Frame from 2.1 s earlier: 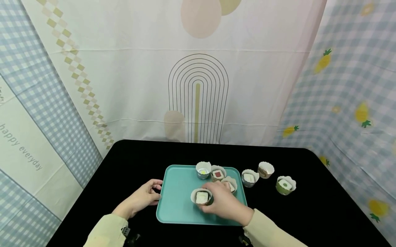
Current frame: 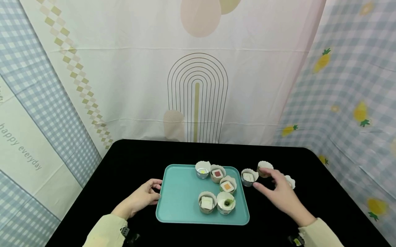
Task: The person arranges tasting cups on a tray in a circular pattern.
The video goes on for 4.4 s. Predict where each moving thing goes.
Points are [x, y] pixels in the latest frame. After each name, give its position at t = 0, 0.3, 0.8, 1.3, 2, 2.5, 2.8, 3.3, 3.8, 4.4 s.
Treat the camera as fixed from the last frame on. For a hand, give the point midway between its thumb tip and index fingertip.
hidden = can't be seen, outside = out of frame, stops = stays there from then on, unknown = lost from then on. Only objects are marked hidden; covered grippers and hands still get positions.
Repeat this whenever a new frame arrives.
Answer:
green paper cup with green-dotted cube: [289, 183] [289, 183] [285, 184] [285, 184] [285, 183] [286, 183] [284, 177] [282, 167] [239, 167] [205, 179]
right hand: [259, 175] [283, 169] [288, 176] [284, 183] stops

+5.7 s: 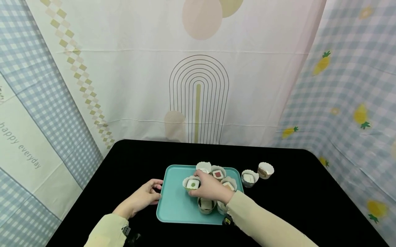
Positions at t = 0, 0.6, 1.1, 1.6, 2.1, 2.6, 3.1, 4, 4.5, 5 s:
green paper cup with green-dotted cube: [192, 185] [193, 189] [192, 193] [191, 196] stops
right hand: [192, 185] [191, 186] [190, 191] [191, 194] [195, 186] [232, 172] [260, 172] [248, 179] stops

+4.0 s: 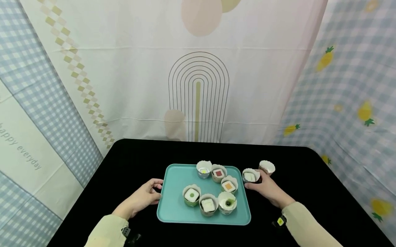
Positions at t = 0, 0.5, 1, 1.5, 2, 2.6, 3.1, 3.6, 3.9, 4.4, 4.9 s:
blue-gray paper cup with white cube: [251, 177] [251, 177] [251, 178] [252, 178] [252, 178] [250, 168] [227, 166] [201, 171] [193, 173] [189, 175] [188, 177]
right hand: [249, 178] [249, 177] [250, 178] [248, 179] [248, 178] [246, 168] [223, 167] [199, 172] [192, 174] [188, 175] [188, 176]

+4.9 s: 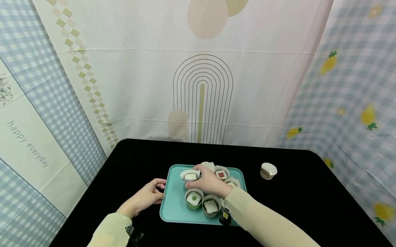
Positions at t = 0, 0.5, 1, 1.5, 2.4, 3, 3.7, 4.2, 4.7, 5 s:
blue-gray paper cup with white cube: [191, 177] [189, 178] [186, 182] [187, 185] stops
right hand: [191, 177] [190, 178] [187, 177] [189, 182] [209, 172] [248, 164] [272, 161] [266, 168] [268, 171] [268, 172]

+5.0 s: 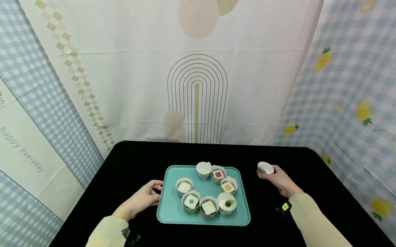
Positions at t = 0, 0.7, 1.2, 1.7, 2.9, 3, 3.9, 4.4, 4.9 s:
white and brown paper cup with small treat: [265, 170] [265, 170] [269, 166] [249, 157] [199, 163] [196, 164] [185, 166] [185, 170] [185, 172]
right hand: [265, 170] [265, 170] [267, 167] [247, 157] [200, 163] [197, 164] [186, 166] [184, 168] [183, 168]

